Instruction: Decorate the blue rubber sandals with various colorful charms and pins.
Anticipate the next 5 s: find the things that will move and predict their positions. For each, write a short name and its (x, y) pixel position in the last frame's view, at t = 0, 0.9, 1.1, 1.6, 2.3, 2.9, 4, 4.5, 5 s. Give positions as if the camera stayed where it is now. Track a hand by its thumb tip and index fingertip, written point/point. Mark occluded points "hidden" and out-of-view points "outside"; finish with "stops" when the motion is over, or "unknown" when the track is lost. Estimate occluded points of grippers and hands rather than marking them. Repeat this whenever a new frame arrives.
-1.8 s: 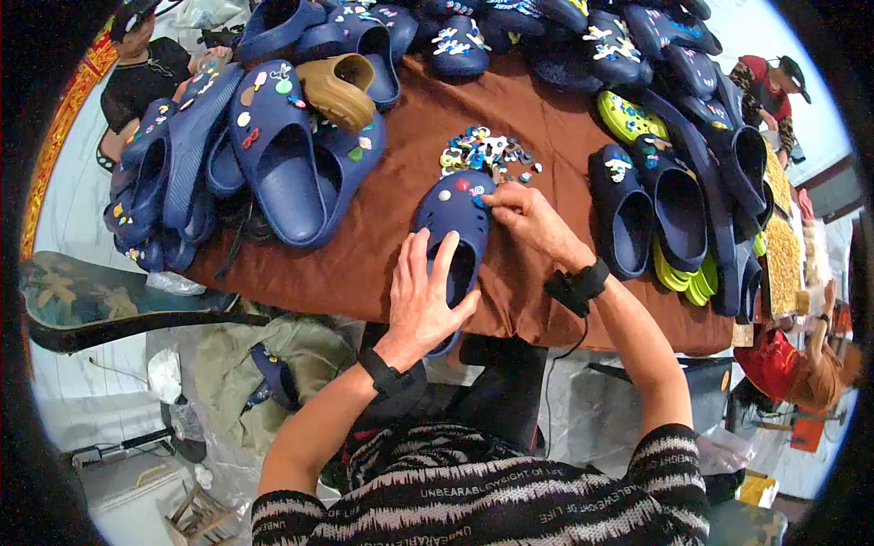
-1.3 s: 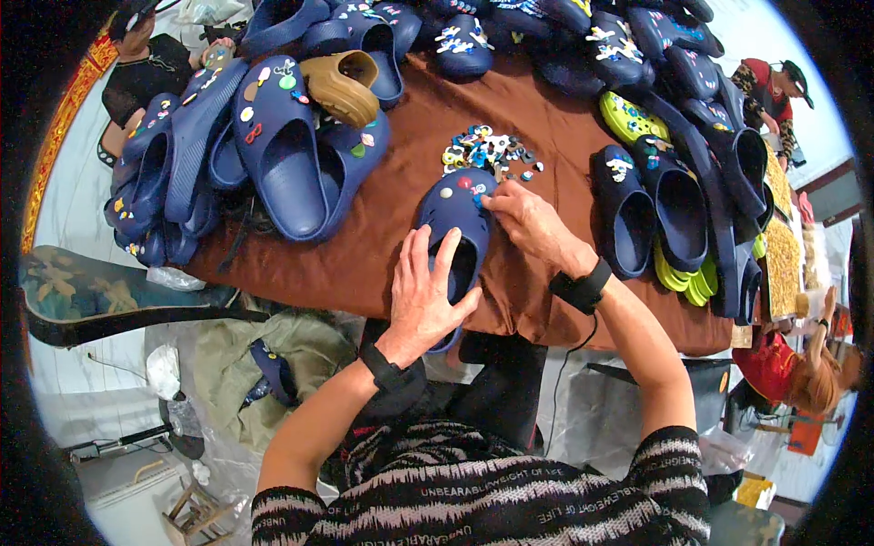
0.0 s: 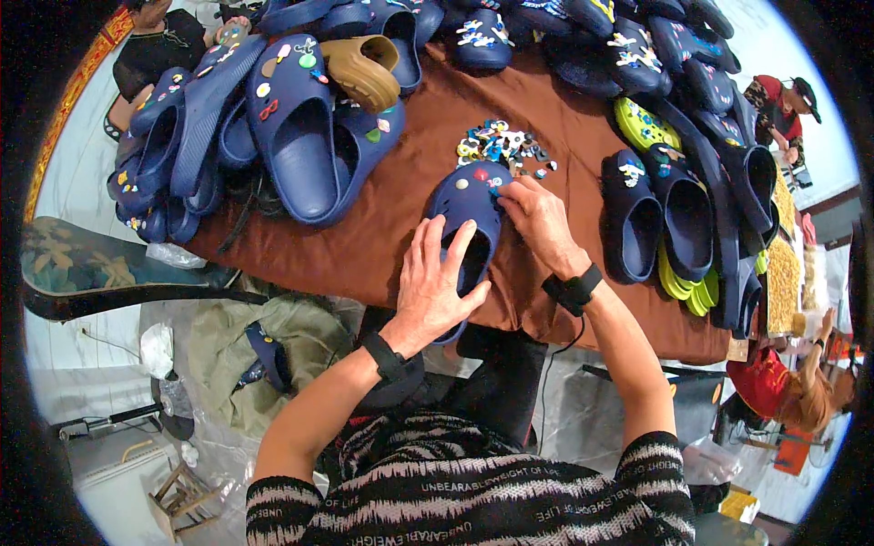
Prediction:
small white charm: hidden hidden hidden hidden hidden (549, 165) (502, 220) (497, 222) (493, 223)
right hand: (504, 202)/(505, 194) (511, 214)/(501, 201) (507, 187)/(508, 196) (495, 196)/(518, 197) (544, 198)/(547, 202) (550, 167)/(554, 163) (504, 218)/(505, 220) (499, 220)/(508, 230) (492, 223)/(512, 241)

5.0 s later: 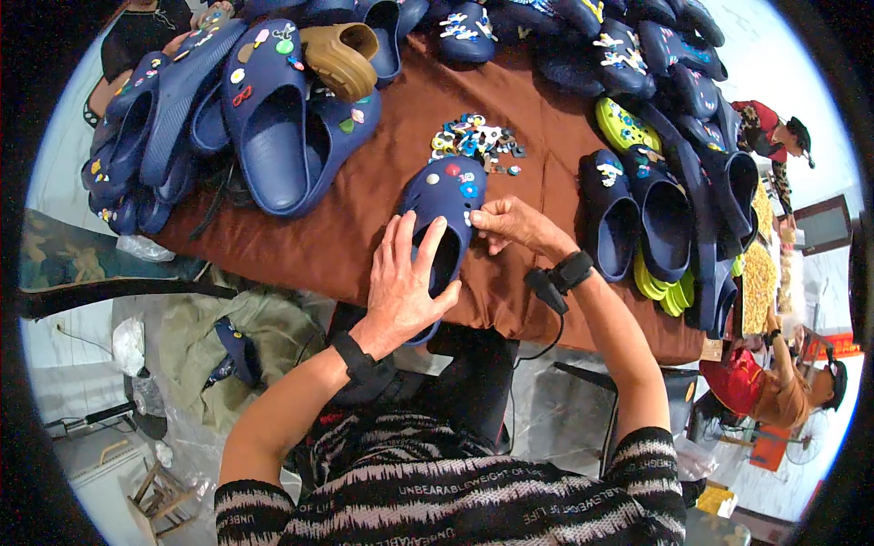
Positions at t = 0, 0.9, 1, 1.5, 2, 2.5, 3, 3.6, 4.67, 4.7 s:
right hand: (467, 218)/(487, 237) (507, 153)/(512, 140) (512, 150)/(516, 144) (525, 155)/(525, 157) (512, 144)/(514, 138) (511, 155)/(514, 153) (497, 151)/(503, 138) (500, 143)/(505, 138) (494, 125)/(492, 128) (497, 127)/(495, 129)

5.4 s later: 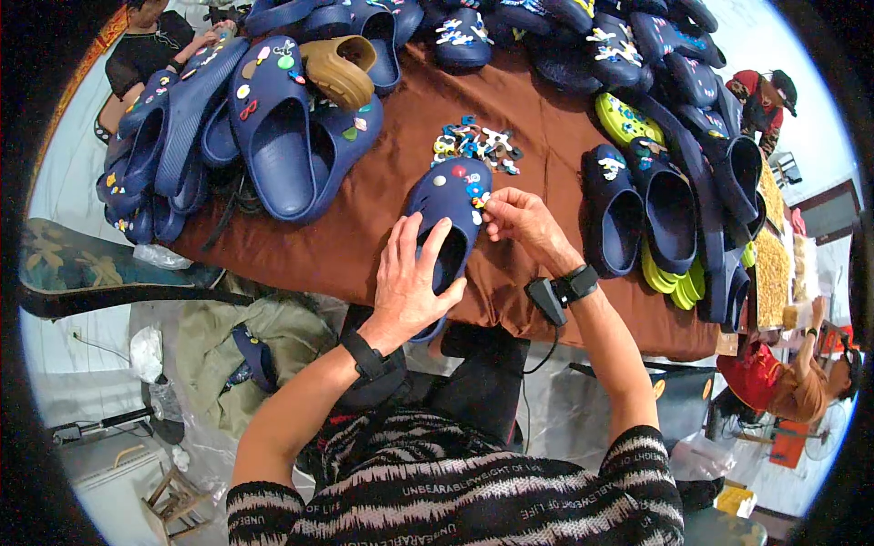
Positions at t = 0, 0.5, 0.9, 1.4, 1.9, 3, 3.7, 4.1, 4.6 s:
right hand: (489, 200)/(486, 205) (478, 202)/(486, 216) (469, 206)/(483, 211) (473, 203)/(488, 215) (489, 214)/(486, 204) (487, 217)/(479, 199) (485, 212)/(485, 200) (478, 206)/(477, 197) (482, 196)/(478, 198)

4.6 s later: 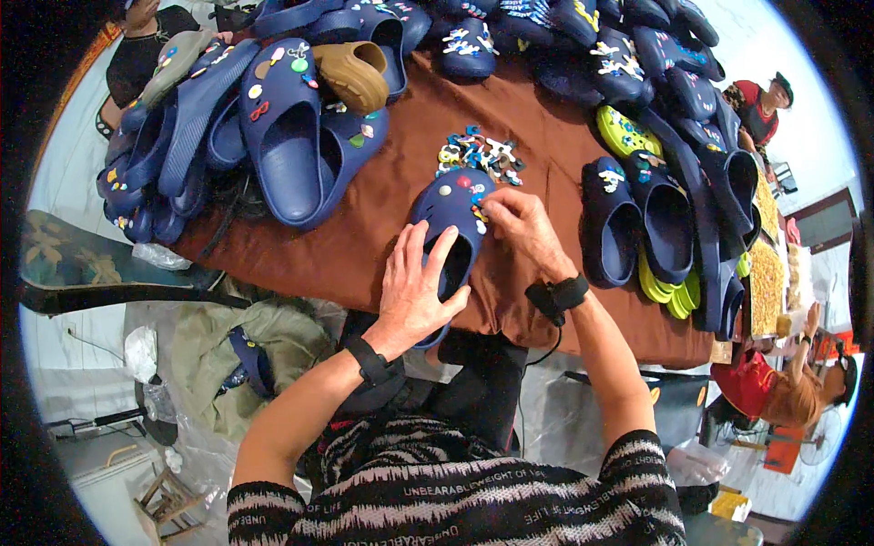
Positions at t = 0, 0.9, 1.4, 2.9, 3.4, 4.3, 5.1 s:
flat white and pink charm: hidden hidden (473, 137) (436, 192) (437, 204) (432, 225) (434, 235)
left hand: (459, 289)/(448, 228) (468, 290)/(458, 230) (467, 291)/(458, 228) (471, 294)/(458, 230) (465, 317)/(450, 267) (465, 318)/(446, 270) (459, 318)/(443, 269)
right hand: (488, 206)/(484, 207) (488, 143)/(484, 131) (476, 143)/(474, 132) (447, 192)/(449, 186) (448, 203)/(446, 195) (444, 242)/(442, 227) (451, 256)/(437, 234)

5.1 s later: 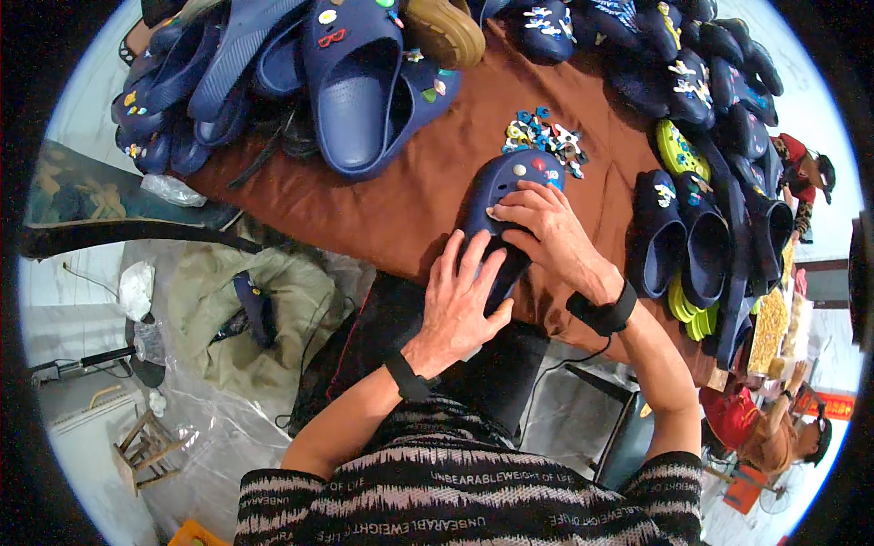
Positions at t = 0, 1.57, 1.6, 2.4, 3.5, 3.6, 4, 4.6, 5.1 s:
navy blue rubber clog: (503, 225) (502, 222) (502, 222) (507, 233) (514, 230) (516, 233) (522, 241) stops
small white charm: hidden hidden hidden (556, 218) hidden hidden (569, 236) hidden hidden
flat white and pink charm: (494, 213) (493, 216) (493, 216) (493, 194) (503, 204) (508, 206) (513, 213) (514, 229) (514, 230)
left hand: (502, 302)/(499, 250) (499, 266)/(491, 221) (497, 266)/(490, 221) (501, 269)/(490, 222) (499, 268)/(494, 222) (498, 266)/(494, 222) (497, 267)/(495, 225) (501, 270)/(503, 235) (498, 272)/(502, 238)
right hand: (508, 238)/(497, 212) (508, 238)/(500, 224) (507, 237)/(499, 223) (500, 185)/(499, 186) (519, 211)/(509, 208) (521, 216)/(511, 211) (518, 218)/(523, 211) (516, 227)/(521, 200) (514, 230)/(517, 212)

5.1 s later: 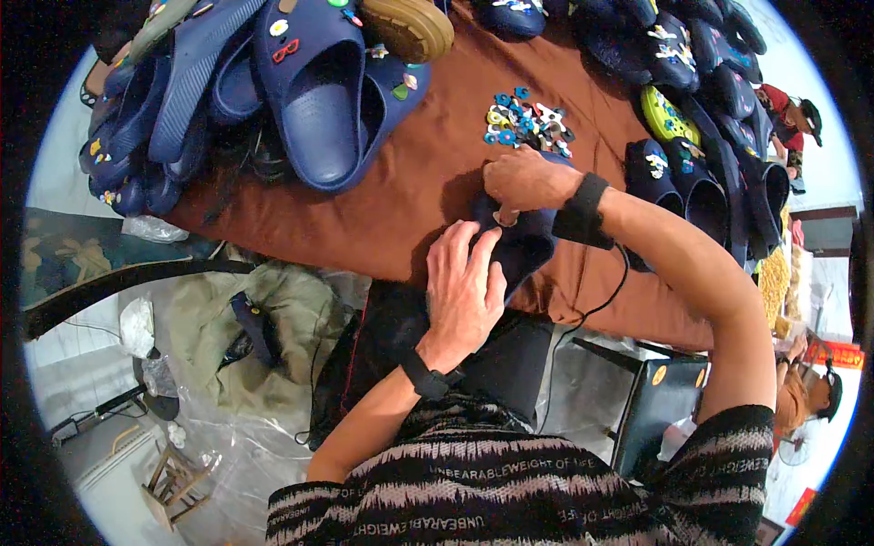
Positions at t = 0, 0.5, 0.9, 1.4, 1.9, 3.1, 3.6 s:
round blue charm: hidden hidden hidden hidden (564, 194) (591, 218) hidden
small white charm: hidden hidden hidden (561, 218) (562, 219) (583, 248) (580, 247)
small yellow charm: hidden hidden hidden hidden (565, 207) (585, 235) (585, 234)
flat white and pink charm: (505, 218) (500, 213) (497, 220) (494, 198) (524, 151) (606, 180) (543, 199)
right hand: (504, 219)/(505, 200) (495, 213)/(505, 191) (497, 220)/(508, 194) (491, 199)/(491, 191) (528, 146)/(533, 148) (615, 174)/(602, 168) (545, 196)/(545, 185)

